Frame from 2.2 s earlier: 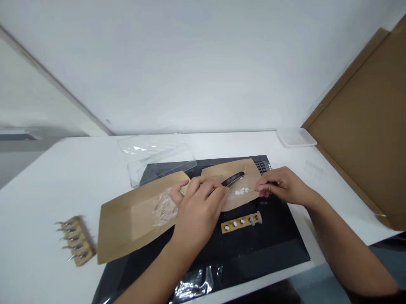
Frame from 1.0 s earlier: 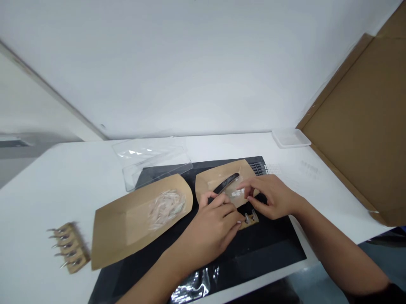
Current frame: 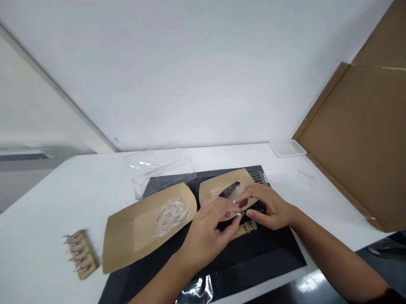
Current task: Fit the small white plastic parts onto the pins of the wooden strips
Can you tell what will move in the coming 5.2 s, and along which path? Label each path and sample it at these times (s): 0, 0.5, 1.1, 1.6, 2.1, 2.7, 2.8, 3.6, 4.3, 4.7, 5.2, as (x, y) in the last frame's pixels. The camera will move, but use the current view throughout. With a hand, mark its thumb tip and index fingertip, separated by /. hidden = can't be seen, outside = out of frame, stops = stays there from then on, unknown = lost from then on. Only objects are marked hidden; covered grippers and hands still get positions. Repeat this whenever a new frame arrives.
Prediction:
small metal pin with white part: (240, 214) (239, 206) (239, 206) (237, 204) (239, 205) (241, 210) (240, 210) (239, 213) (236, 219) (236, 219) (238, 216)
left hand: (238, 214)/(242, 214) (233, 207)/(236, 207) (235, 210)/(240, 210) (232, 207)/(237, 206) (232, 210)/(239, 206) (233, 214)/(240, 211) (234, 214)/(240, 212) (236, 217)/(240, 220) (237, 219)/(233, 232) (237, 218)/(233, 230) (237, 217)/(240, 219)
right hand: (245, 216)/(237, 206) (239, 207)/(235, 205) (243, 208)/(239, 209) (238, 213)/(238, 211) (240, 208)/(241, 220) (246, 212)/(242, 223) (245, 215)/(241, 221) (239, 220)/(247, 227) (239, 227)/(247, 232) (239, 223)/(247, 232) (240, 219)/(246, 226)

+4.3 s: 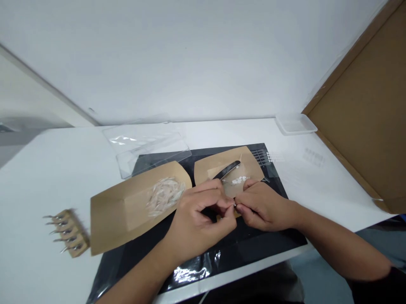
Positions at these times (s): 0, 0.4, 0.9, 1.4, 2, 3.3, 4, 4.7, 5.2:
small metal pin with white part: (235, 203) (234, 204) (237, 200) (238, 199) (237, 195) (239, 193) (235, 191) (232, 192) (231, 193)
left hand: (235, 204)/(231, 219) (236, 203)/(231, 217) (236, 202)/(239, 204) (236, 202)/(238, 202) (231, 202)/(240, 202) (234, 197)/(240, 194) (228, 196)/(236, 194) (229, 193)/(235, 195) (231, 194)/(234, 195)
right hand: (238, 210)/(247, 216) (238, 208)/(247, 216) (240, 203)/(246, 210) (242, 196)/(243, 203) (240, 196)/(242, 201) (239, 203)/(237, 201) (239, 194)/(234, 195) (236, 198)/(233, 198) (235, 199)/(231, 200)

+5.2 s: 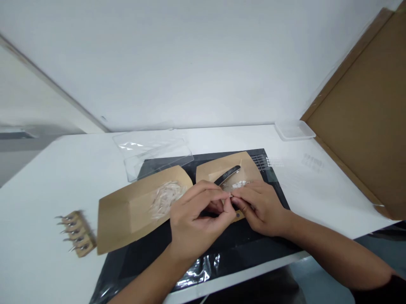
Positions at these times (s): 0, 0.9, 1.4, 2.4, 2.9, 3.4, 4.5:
small metal pin with white part: (231, 196) (234, 194) (236, 193) (232, 190) (233, 191) (234, 191) (238, 201)
left hand: (231, 197)/(234, 198) (232, 195)/(237, 195) (228, 197)/(234, 195) (228, 193)/(231, 194) (228, 195)/(234, 192) (229, 195)/(235, 193) (234, 205)/(238, 203)
right hand: (235, 201)/(230, 203) (235, 198)/(235, 209) (238, 197)/(233, 198) (236, 196)/(234, 199) (236, 197)/(235, 202) (236, 194)/(233, 201) (239, 203)/(237, 210)

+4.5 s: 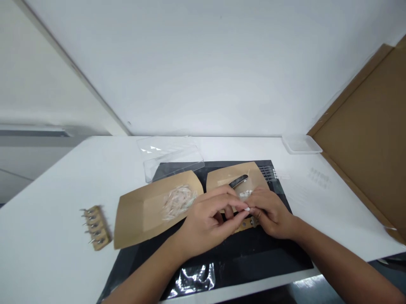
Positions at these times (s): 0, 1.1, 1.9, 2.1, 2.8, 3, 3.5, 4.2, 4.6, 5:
small metal pin with white part: (248, 209) (246, 206) (245, 201) (245, 200) (247, 202) (247, 201) (247, 204) (246, 206) (245, 200) (251, 199)
left hand: (245, 212)/(248, 210) (244, 209)/(246, 211) (238, 205)/(246, 203) (239, 204)/(247, 203) (240, 205)/(248, 204) (240, 207)/(246, 204) (242, 210)/(247, 208) (240, 208)/(243, 211) (237, 203)/(246, 201) (229, 194)/(244, 184)
right hand: (249, 211)/(246, 218) (246, 211)/(246, 220) (246, 205)/(247, 217) (247, 204)/(245, 216) (250, 204)/(250, 220) (250, 205)/(251, 221) (249, 207)/(249, 217) (249, 207)/(244, 212) (248, 204)/(243, 205) (249, 198)/(241, 194)

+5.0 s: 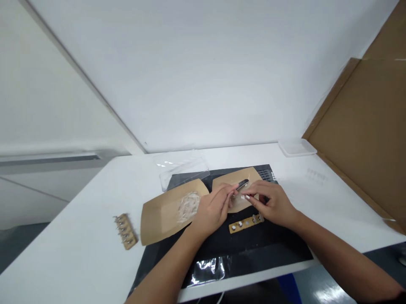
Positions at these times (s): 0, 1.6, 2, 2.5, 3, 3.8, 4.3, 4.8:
wooden pin strip with white parts: (246, 223) (245, 222) (255, 225) (253, 153) stops
small metal pin with white part: (248, 198) (247, 221) hidden hidden hidden hidden hidden hidden
right hand: (247, 196)/(240, 194) (255, 226)/(255, 196) (264, 226)/(269, 192) (257, 154)/(267, 139) (260, 156)/(262, 149) (270, 174)/(265, 170) (266, 207)/(263, 204) (273, 199)/(272, 201)

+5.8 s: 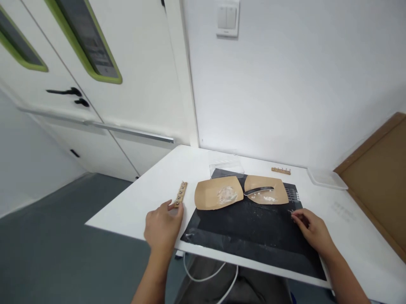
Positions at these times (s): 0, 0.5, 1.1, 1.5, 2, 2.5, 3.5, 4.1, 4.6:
wooden strip with bare metal pins: (181, 194) (179, 205) (261, 224) (265, 221) stops
black tweezers: (259, 189) (259, 189) (259, 189) (259, 189) (259, 189) (259, 189) (259, 189) (263, 188) (271, 182)
left hand: (180, 203)/(172, 202) (174, 219)/(164, 216) (249, 229)/(251, 224) (255, 225)/(257, 225) (253, 222)/(255, 221) (253, 222)/(257, 223) (255, 195)/(256, 192) (257, 191)/(256, 191) (265, 188)/(268, 187)
right hand: (294, 217)/(293, 216) (291, 219)/(292, 219) (292, 218)/(293, 219) (292, 219)/(295, 223) (292, 219)/(295, 224) (292, 220)/(295, 224) (292, 216)/(294, 221) (293, 219)/(295, 224) (280, 187)/(282, 191)

